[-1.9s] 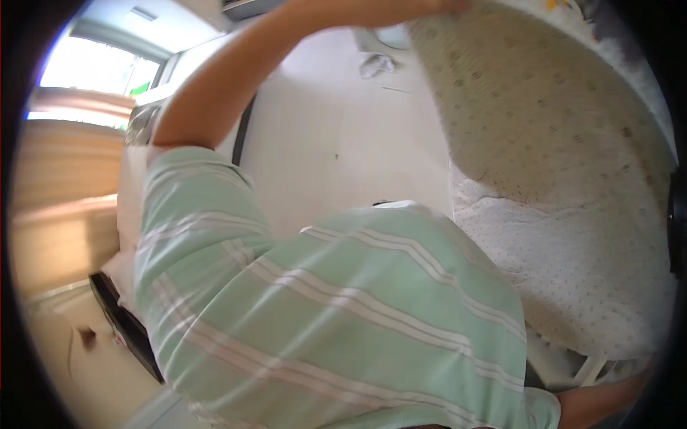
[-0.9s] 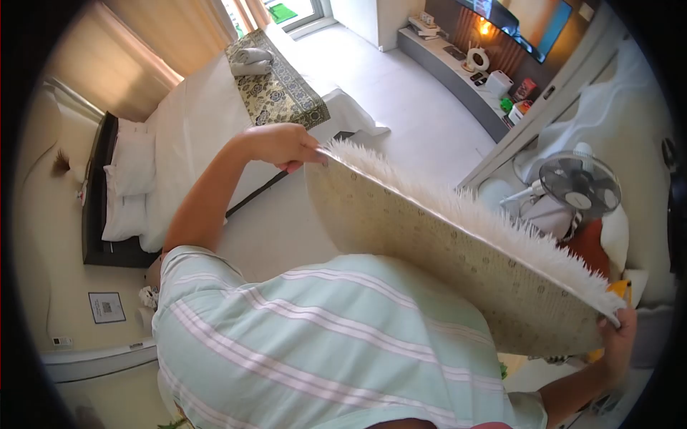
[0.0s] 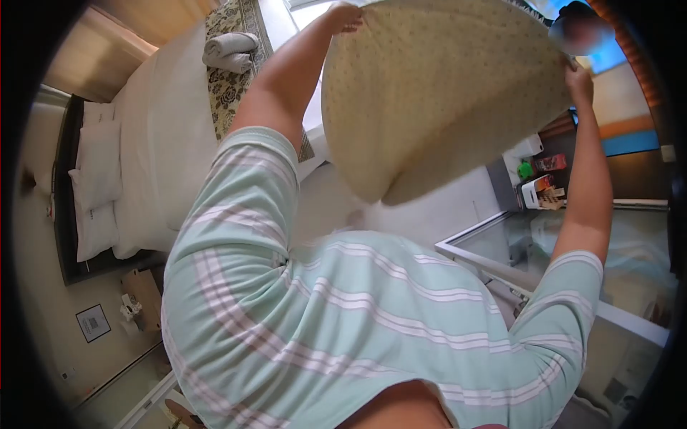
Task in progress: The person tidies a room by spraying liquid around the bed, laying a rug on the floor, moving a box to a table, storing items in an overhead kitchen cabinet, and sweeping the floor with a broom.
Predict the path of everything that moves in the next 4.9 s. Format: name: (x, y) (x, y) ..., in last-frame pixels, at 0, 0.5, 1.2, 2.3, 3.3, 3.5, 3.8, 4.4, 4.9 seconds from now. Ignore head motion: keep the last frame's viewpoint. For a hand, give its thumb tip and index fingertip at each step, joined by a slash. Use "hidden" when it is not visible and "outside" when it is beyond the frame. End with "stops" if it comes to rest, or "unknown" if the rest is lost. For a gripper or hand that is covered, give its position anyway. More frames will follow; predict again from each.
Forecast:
round white fluffy rug: (435, 91) (446, 11) (382, 115) stops
left hand: (361, 7)/(360, 15) outside (386, 156)/(378, 153) (384, 143)/(377, 146) (371, 156)/(362, 158) (387, 141)/(379, 144) (374, 158)/(365, 161) (362, 154)/(355, 159) (330, 88)/(323, 92)
right hand: (563, 60)/(566, 63) (546, 32)/(551, 33) (473, 155)/(473, 153) (502, 209)/(501, 211) (513, 208)/(512, 210) (506, 224)/(506, 225) (503, 213)/(503, 214) (495, 195)/(496, 196) (469, 129)/(469, 132)

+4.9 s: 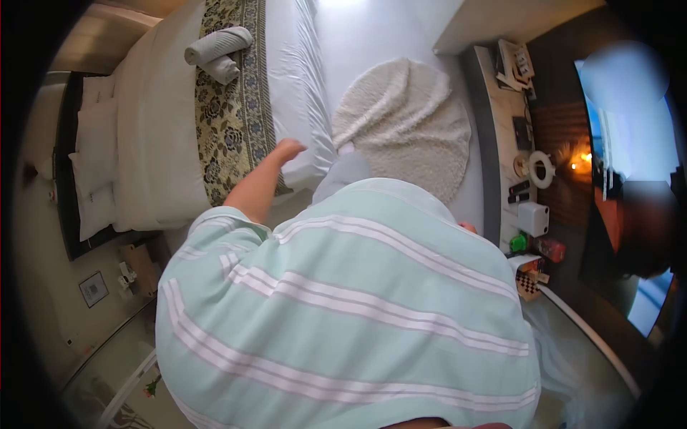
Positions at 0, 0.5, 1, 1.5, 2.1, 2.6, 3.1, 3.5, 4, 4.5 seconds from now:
left hand: (304, 152)/(298, 152) (255, 104)/(253, 109) (310, 69)/(307, 76) (319, 40)/(313, 46) (280, 19)/(276, 24) (333, 17)/(327, 26) (328, 38)/(328, 46) (358, 86)/(366, 93) (452, 71)/(452, 74) (462, 90)/(465, 92)

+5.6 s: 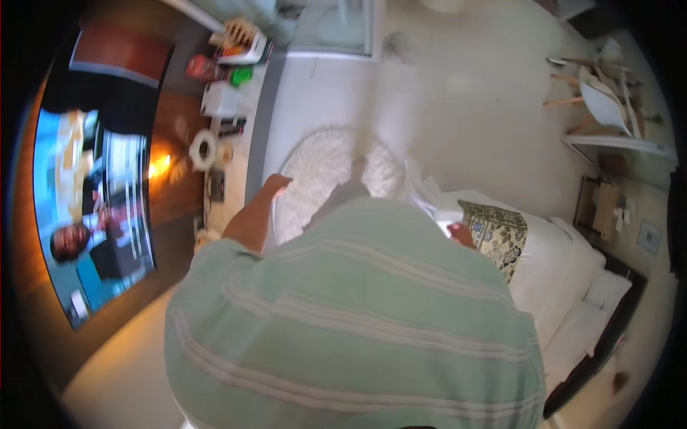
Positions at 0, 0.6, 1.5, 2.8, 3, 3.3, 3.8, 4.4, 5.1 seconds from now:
left hand: (292, 184)/(289, 186) (372, 88)/(360, 92) (511, 9)/(507, 10) unknown
right hand: (447, 228)/(448, 228) (456, 223)/(456, 226) (554, 131)/(552, 137) (608, 55)/(607, 57) (614, 57)/(613, 63) (621, 67)/(619, 67) (615, 57)/(610, 56) (609, 65)/(606, 64) (610, 92)/(605, 89)

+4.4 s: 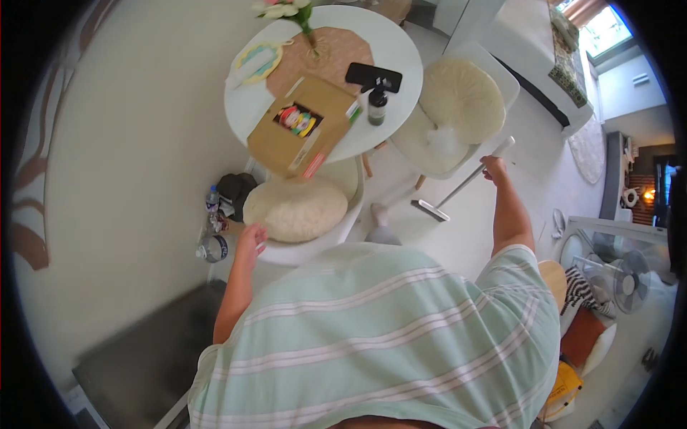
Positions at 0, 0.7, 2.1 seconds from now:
long-handled broom: (464, 184) (469, 162) (422, 147)
brown cardboard box: (304, 127) (304, 127) (289, 112)
spray bottle with black trigger: (377, 104) (377, 104) (400, 240)
left hand: (257, 225)/(260, 224) (288, 205)/(285, 210) (244, 114)/(260, 121)
right hand: (480, 158)/(483, 160) (484, 114)/(491, 122) (382, 240)/(399, 241)

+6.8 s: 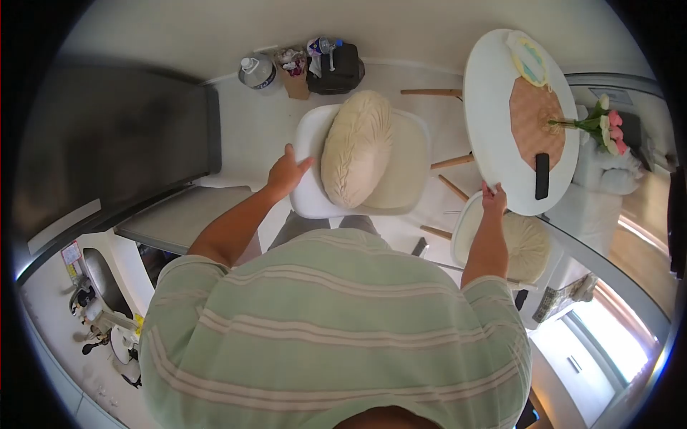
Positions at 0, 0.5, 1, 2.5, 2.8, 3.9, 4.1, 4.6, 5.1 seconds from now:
white chair with round cushion: (360, 159) (359, 155) (326, 151) (253, 150) stops
vase of tulips: (598, 125) (598, 125) (598, 125) (598, 125) (598, 125) (597, 115) (596, 105) (602, 112) (602, 112)
slim white box: (529, 59) (529, 59) (529, 59) (529, 59) (529, 59) (533, 54) (528, 53) (540, 43) (503, 45)
left hand: (313, 161)/(291, 154) (312, 147)/(292, 145) (273, 149)/(258, 150) (471, 127)/(465, 98) (523, 93)/(524, 68) (528, 43)/(518, 38) (519, 40)/(511, 37) (532, 40)/(526, 39) (509, 63)/(493, 40)
right hand: (499, 184)/(496, 181) (500, 173)/(497, 171) (435, 279)/(438, 279) (532, 215)/(538, 208) (526, 153)/(539, 147) (561, 109)/(567, 114) (562, 106)/(564, 111) (551, 85)/(542, 84) (530, 50)/(535, 54)

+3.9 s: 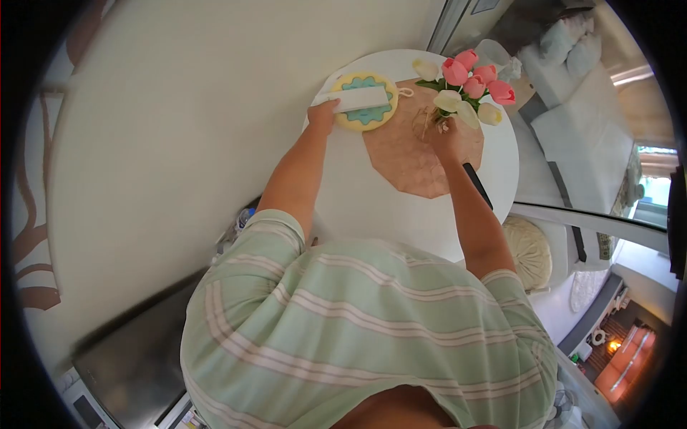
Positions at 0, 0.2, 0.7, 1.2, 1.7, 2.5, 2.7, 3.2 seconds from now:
vase of tulips: (456, 97) (440, 91) (447, 101) (447, 101) (447, 101) hidden hidden hidden
slim white box: (354, 100) (354, 100) (331, 104) (300, 164) (283, 284) (338, 419) outside outside
yellow and teal round potholder: (365, 103) (365, 103) (365, 103) (360, 98) (365, 88) (309, 343) (336, 405) outside
left hand: (338, 99)/(330, 102) (334, 102)/(328, 105) (318, 117)/(320, 115) (313, 185)/(293, 168) (297, 292)/(283, 286) (336, 424)/(338, 413) outside outside
right hand: (427, 125)/(443, 115) (422, 123)/(435, 118) (374, 141)/(374, 141) (330, 125)/(345, 113) (358, 108)/(366, 96) (315, 363)/(303, 354) (328, 423)/(315, 423) outside

